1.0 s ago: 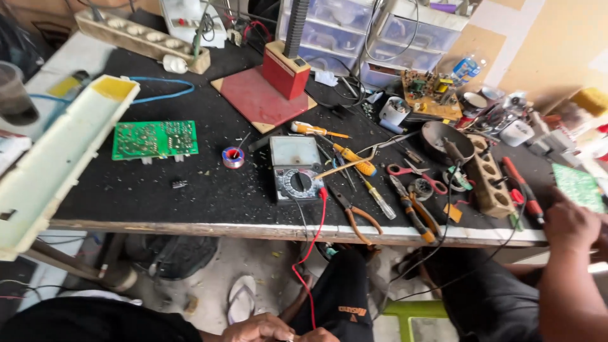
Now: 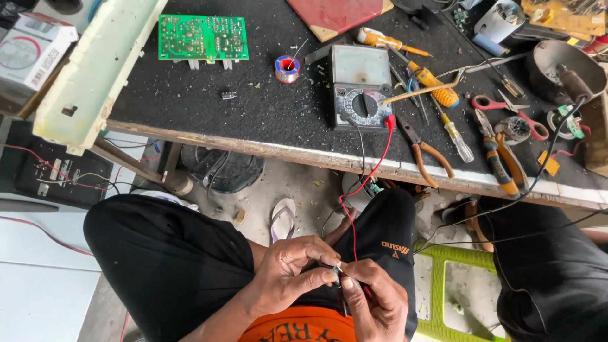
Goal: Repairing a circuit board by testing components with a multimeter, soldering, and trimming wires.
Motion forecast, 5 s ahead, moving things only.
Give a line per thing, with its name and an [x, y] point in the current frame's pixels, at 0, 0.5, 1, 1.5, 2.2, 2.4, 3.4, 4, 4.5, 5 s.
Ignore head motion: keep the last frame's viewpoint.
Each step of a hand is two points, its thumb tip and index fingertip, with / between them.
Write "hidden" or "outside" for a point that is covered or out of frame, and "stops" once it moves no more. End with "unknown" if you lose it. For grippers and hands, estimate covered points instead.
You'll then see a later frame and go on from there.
small black electronic component: [336, 271] [336, 270] [335, 270] [335, 269] [336, 270] [335, 271] [336, 270] [333, 267] [325, 259] [325, 258]
red multimeter test probe: [362, 286] [364, 286] [365, 287] [364, 287] [366, 288] [366, 288] [368, 288] [365, 286] [346, 268] [348, 267]
black multimeter test probe: [342, 294] [342, 293] [341, 290] [341, 289] [342, 287] [342, 285] [344, 285] [342, 282] [336, 277] [339, 278]
right hand: [345, 279]/[342, 278] [345, 276]/[340, 273] [345, 275]/[338, 273] [345, 276]/[338, 272] [346, 278]/[341, 276] [347, 279]/[342, 278] [350, 279]/[347, 276] [346, 277]/[341, 270] [344, 274]/[338, 263] [344, 273]/[339, 262]

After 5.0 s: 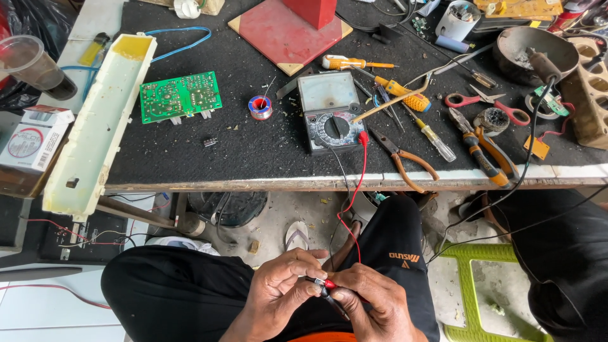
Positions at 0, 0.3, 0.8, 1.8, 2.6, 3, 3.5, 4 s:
small black electronic component: [315, 280] [315, 278] [301, 263] [252, 125] [255, 118] [252, 120] [257, 123] [263, 125]
red multimeter test probe: [337, 286] [337, 285] [331, 265] [284, 139] [284, 138] [280, 141] [279, 144] [287, 143]
black multimeter test probe: [330, 298] [330, 298] [321, 286] [271, 153] [275, 151] [271, 152] [273, 156] [275, 155]
left hand: [318, 288]/[323, 277] [318, 287]/[323, 274] [302, 271]/[308, 259] [252, 129]/[257, 124] [257, 125]/[264, 120] [251, 128]/[263, 119] [255, 129]/[266, 117] [262, 130]/[270, 123]
right hand: [333, 293]/[329, 282] [334, 291]/[329, 282] [336, 276]/[330, 258] [296, 116]/[334, 66] [297, 113]/[333, 73] [297, 116]/[328, 73] [296, 114]/[325, 75] [297, 110]/[326, 67]

